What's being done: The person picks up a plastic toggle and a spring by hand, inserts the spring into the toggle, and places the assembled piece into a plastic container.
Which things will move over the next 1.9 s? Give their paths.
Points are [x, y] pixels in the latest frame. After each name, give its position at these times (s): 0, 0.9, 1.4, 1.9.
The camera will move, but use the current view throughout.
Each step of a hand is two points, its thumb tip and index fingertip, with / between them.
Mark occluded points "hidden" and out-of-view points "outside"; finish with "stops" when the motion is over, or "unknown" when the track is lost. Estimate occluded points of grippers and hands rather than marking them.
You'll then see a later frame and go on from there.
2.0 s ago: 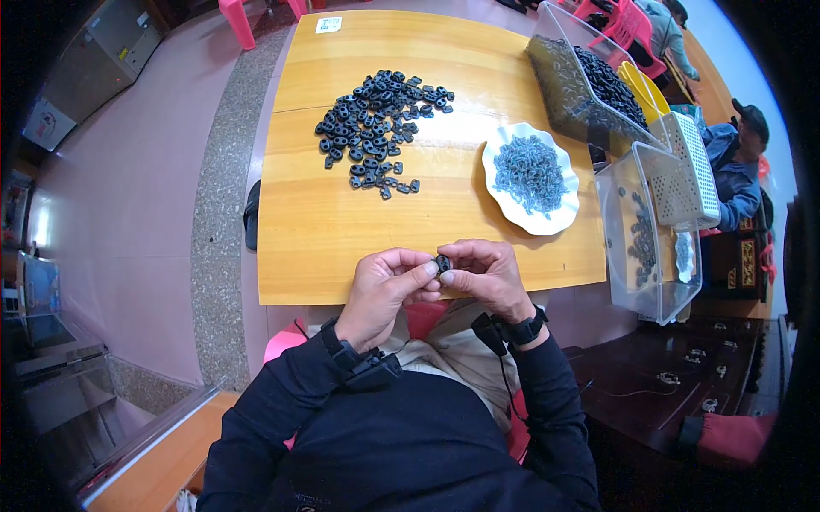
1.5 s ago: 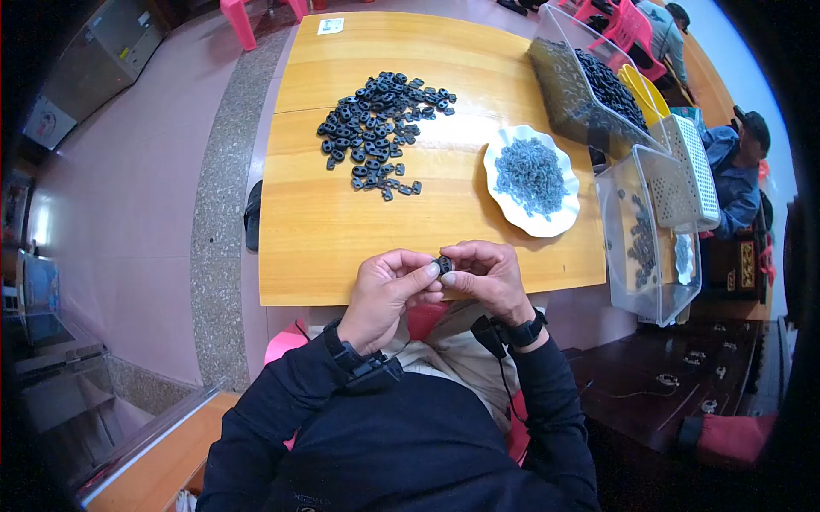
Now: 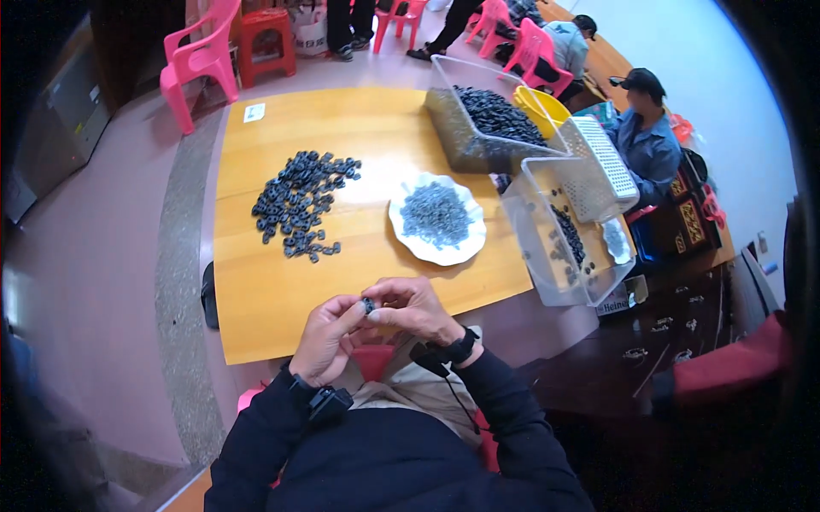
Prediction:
black plastic toggle: [369, 306] [382, 314] [379, 310] [386, 308]
left hand: [358, 304]/[367, 301] [369, 312]/[377, 314] stops
right hand: [371, 316]/[363, 297] [381, 324]/[376, 303] stops

